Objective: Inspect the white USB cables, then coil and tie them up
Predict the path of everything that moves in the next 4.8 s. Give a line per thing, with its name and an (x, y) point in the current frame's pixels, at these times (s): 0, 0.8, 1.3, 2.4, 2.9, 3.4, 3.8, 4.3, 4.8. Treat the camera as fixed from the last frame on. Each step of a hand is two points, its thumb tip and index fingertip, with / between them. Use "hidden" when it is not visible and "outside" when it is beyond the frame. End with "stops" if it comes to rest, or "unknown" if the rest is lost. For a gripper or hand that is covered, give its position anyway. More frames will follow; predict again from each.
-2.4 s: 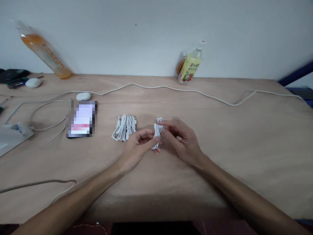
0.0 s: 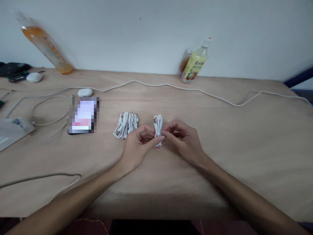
coiled white USB cable: (158, 129) (161, 132) (160, 130) (162, 132) (162, 134) (162, 134) (162, 134) (160, 129) (160, 131)
left hand: (170, 139)/(157, 137) (166, 134)/(167, 137) (165, 133)/(166, 135) (167, 135)/(166, 139) (167, 135)/(165, 141) (167, 135)/(164, 140) (167, 136)/(164, 140) (165, 132)/(163, 135) (167, 134)/(165, 140)
right hand: (161, 132)/(163, 134) (163, 131)/(166, 134) (164, 129)/(166, 131) (167, 131)/(164, 133) stops

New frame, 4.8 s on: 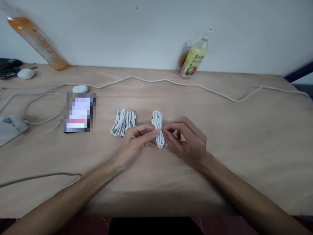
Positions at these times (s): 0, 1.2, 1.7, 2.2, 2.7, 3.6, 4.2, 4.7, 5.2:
coiled white USB cable: (158, 129) (160, 131) (159, 132) (159, 132) (156, 122) (158, 125) (159, 126) (155, 122) (156, 124)
white twist tie: (163, 130) (163, 132) (161, 133) (161, 133) (165, 128) (167, 128) (167, 128) (163, 124) (164, 123)
left hand: (165, 131)/(163, 137) (164, 131)/(164, 137) (164, 132)/(161, 138) (164, 131)/(163, 138) (164, 132)/(152, 136) (164, 131)/(157, 135) (166, 132)/(164, 133) (165, 132)/(157, 132) (163, 135)/(155, 137)

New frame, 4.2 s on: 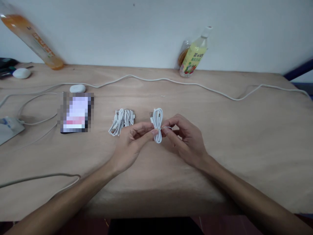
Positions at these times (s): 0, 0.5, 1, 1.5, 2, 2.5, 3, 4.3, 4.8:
coiled white USB cable: (157, 125) (154, 122) (155, 124) (157, 125) (156, 125) (158, 132) (164, 141) (158, 143) (158, 143)
white twist tie: (166, 127) (162, 124) (163, 123) (164, 123) (163, 127) (154, 130) (155, 136) (167, 116) (165, 119)
left hand: (165, 132)/(162, 133) (163, 132)/(155, 132) (161, 135)/(153, 137) (162, 130)/(162, 131) (165, 137)/(163, 126) (156, 140)/(167, 122) (171, 154)/(177, 132) unknown
right hand: (162, 129)/(163, 132) (161, 129)/(161, 129) (162, 129)/(159, 131) (164, 128)/(162, 131) (164, 128)/(161, 132) (159, 130)/(159, 134) (157, 137)/(154, 137) (168, 119)/(171, 125) (166, 121)/(168, 127)

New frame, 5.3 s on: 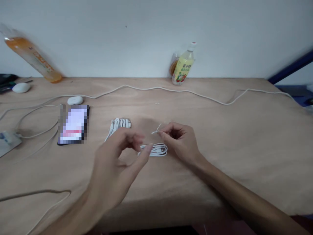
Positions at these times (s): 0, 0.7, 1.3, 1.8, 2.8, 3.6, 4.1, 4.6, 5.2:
white twist tie: (157, 130) (150, 132) (151, 134) (151, 136) (151, 137) (146, 135) (145, 135) (148, 134) (153, 136)
right hand: (158, 133)/(161, 139) (154, 134)/(153, 139) (153, 136)/(153, 142) (151, 138)/(154, 143) (154, 137)/(152, 143) (154, 140)/(149, 142) (155, 138)/(150, 142) (155, 138)/(153, 141) (152, 140)/(148, 132)

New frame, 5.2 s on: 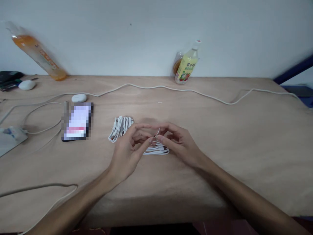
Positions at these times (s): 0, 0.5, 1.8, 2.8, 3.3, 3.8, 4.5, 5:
white twist tie: (156, 134) (158, 135) (158, 135) (160, 134) (159, 134) (157, 139) stops
left hand: (155, 138)/(152, 129) (155, 139)/(151, 131) (156, 139)/(156, 144) (156, 139)/(155, 145) (157, 139)/(154, 145) (154, 139)/(150, 148) stops
right hand: (156, 137)/(152, 130) (155, 137)/(156, 140) (157, 135)/(156, 140) (155, 136)/(157, 140) (155, 138)/(155, 138) (154, 143)/(153, 143) stops

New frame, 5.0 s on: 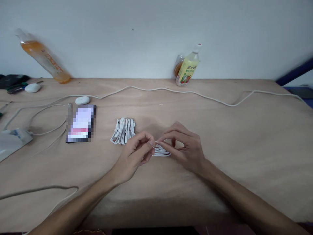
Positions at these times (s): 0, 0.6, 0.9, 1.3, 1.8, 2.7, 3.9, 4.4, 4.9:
white twist tie: (157, 142) (158, 141) (157, 141) (158, 141) (161, 138) (162, 136) (161, 137) (160, 139) (158, 141)
left hand: (158, 139)/(152, 149) (156, 139)/(151, 148) (156, 140)/(151, 148) (157, 139)/(152, 148) (157, 141)/(158, 145) (157, 141)/(158, 143) (160, 142)/(161, 146) (160, 143)/(159, 145) (159, 143)/(158, 144)
right hand: (157, 142)/(157, 145) (156, 145)/(156, 140) (156, 143)/(157, 141) (156, 143)/(157, 144) (158, 140)/(159, 138) (159, 137)/(159, 140) (160, 137)/(160, 139) (158, 141)/(159, 142) (157, 144)/(157, 138)

